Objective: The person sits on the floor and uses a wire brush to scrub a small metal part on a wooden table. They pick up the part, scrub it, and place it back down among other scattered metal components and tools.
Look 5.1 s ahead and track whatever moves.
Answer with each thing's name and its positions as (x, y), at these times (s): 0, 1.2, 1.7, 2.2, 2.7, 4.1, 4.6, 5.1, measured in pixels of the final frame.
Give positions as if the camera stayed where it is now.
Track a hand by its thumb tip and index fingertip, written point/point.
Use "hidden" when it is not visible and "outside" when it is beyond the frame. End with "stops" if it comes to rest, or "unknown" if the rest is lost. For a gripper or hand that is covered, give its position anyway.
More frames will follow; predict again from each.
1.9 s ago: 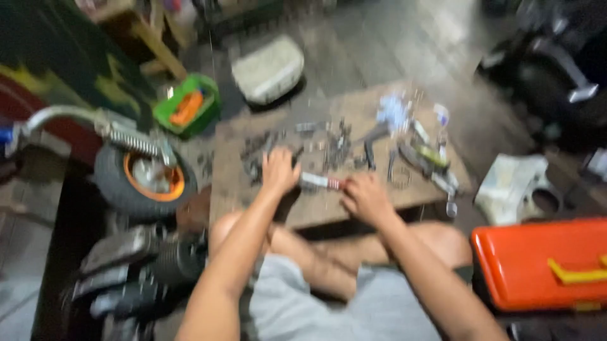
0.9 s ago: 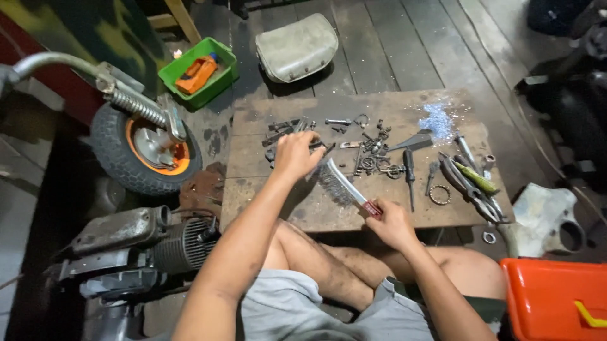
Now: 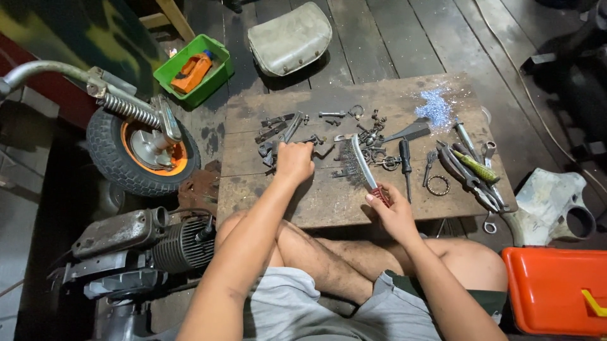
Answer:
rusty curved metal bracket: hidden (332, 174) (337, 174) (338, 186) stops
left hand: (309, 162)/(310, 153) (328, 175)/(326, 171) (329, 179)/(326, 173) (331, 193)/(329, 185) stops
right hand: (368, 198)/(374, 186) (366, 198)/(364, 178) (371, 193)/(371, 171) (360, 202)/(367, 185) (373, 200)/(372, 180) (364, 208)/(364, 184) (368, 204)/(368, 180) (377, 202)/(373, 179)

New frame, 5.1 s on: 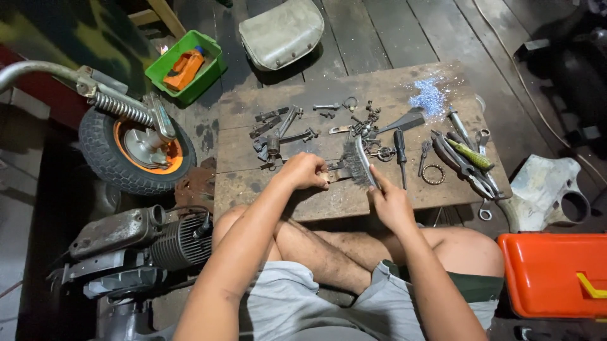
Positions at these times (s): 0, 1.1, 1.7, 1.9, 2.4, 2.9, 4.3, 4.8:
wire brush with red handle: (365, 167) (354, 169) (350, 172) (360, 164) (353, 172) (359, 164) (359, 158) (353, 162)
rusty curved metal bracket: (333, 175) (336, 176) (328, 179) (330, 179) (331, 179) (334, 173) (321, 175) (319, 176)
left hand: (326, 187)/(324, 177) (326, 187)/(325, 175) (325, 189)/(323, 177) (327, 190)/(325, 178) (326, 189)/(324, 178) (327, 189)/(324, 177) (327, 170)/(328, 175) (325, 172)/(325, 177)
right hand: (371, 192)/(367, 169) (360, 193)/(357, 171) (355, 195)/(352, 171) (364, 193)/(361, 170) (357, 197)/(355, 173) (362, 191)/(360, 169) (369, 187)/(367, 164) (367, 189)/(363, 167)

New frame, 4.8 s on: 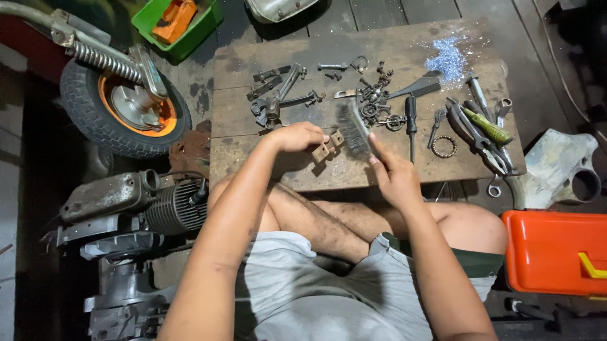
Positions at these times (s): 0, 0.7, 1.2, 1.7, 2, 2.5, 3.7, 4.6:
wire brush with red handle: (361, 130) (441, 129) (438, 129) stops
rusty curved metal bracket: (328, 146) (303, 132) (289, 139) stops
dark metal lever arm: (296, 101) (296, 101) (289, 101) (282, 101) (278, 101) (285, 106) stops
left hand: (329, 140)/(329, 145) (293, 135)/(287, 132) (314, 113)/(308, 106) (318, 109)/(313, 101) (308, 111)/(306, 105) (362, 142)/(365, 130) (365, 149)/(369, 143) (359, 143)/(356, 141)
right hand: (374, 160)/(371, 136) (425, 143)/(447, 128) (419, 144)/(444, 128) (422, 144)/(444, 128) (421, 144)/(443, 129) (380, 146)/(387, 131) (371, 151)/(372, 144) (361, 156)/(365, 144)

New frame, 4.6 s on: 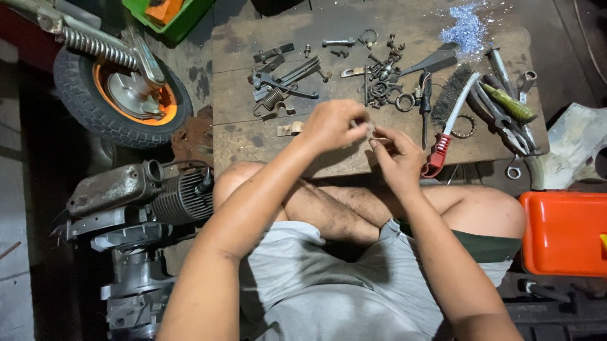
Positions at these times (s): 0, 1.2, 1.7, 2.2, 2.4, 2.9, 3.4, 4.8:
left hand: (369, 128)/(366, 125) (287, 102)/(294, 99) (288, 102)/(293, 102) (292, 95)/(294, 103) (293, 95)/(295, 104) (295, 88)/(292, 87) (292, 84)/(293, 85) (297, 93)/(299, 100)
right hand: (371, 141)/(376, 128) (338, 56)/(353, 57) (337, 59)/(347, 57) (311, 111)/(312, 105) (309, 108)/(310, 102) (337, 60)/(339, 48) (336, 66)/(346, 50) (311, 109)/(311, 102)

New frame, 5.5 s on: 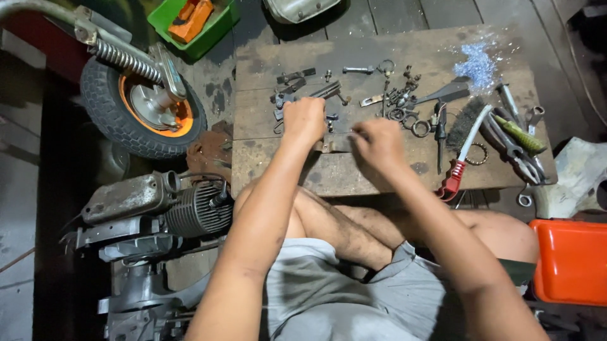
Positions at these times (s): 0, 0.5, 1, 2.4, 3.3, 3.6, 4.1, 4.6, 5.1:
wire brush with red handle: (469, 141) (480, 132) (487, 134) (494, 145) (486, 134) (483, 141) (435, 134) (404, 151) (401, 150)
small flat slotted metal plate: (371, 100) (371, 100) (371, 100) (375, 102) (381, 160) (374, 163) (373, 154) (377, 159) (368, 157)
left hand: (319, 119)/(319, 118) (337, 145)/(332, 146) (351, 141)/(342, 137) (377, 107)/(365, 101) (381, 165)/(379, 160) (374, 164)/(371, 159) (371, 157)/(370, 153) (376, 159)/(377, 154) (368, 164)/(369, 155)
right hand: (353, 138)/(352, 131) (489, 130)/(496, 128) (495, 134)/(497, 135) (517, 146)/(517, 148) (486, 155)/(504, 157) (478, 173)/(497, 162) (424, 158)/(438, 145) (407, 170)/(413, 171) (412, 172)/(408, 148)

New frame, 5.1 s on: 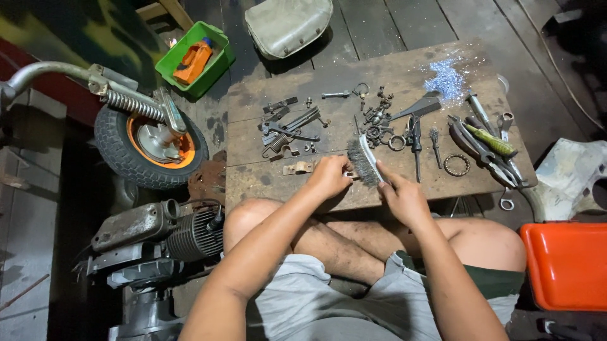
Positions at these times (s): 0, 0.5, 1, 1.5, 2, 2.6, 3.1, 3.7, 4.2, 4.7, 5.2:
wire brush with red handle: (373, 165) (374, 162) (386, 167) (378, 171) (375, 173) (378, 169) (378, 172) (380, 170) (374, 171) stops
right hand: (382, 184)/(377, 162) (384, 185)/(378, 164) (395, 190)/(391, 170) (391, 192)/(387, 176) (387, 195)/(382, 177) (391, 191)/(388, 173) (393, 193)/(388, 178) (392, 193)/(390, 177) (390, 194)/(386, 177) (387, 194)/(382, 176) (384, 192)/(379, 175)

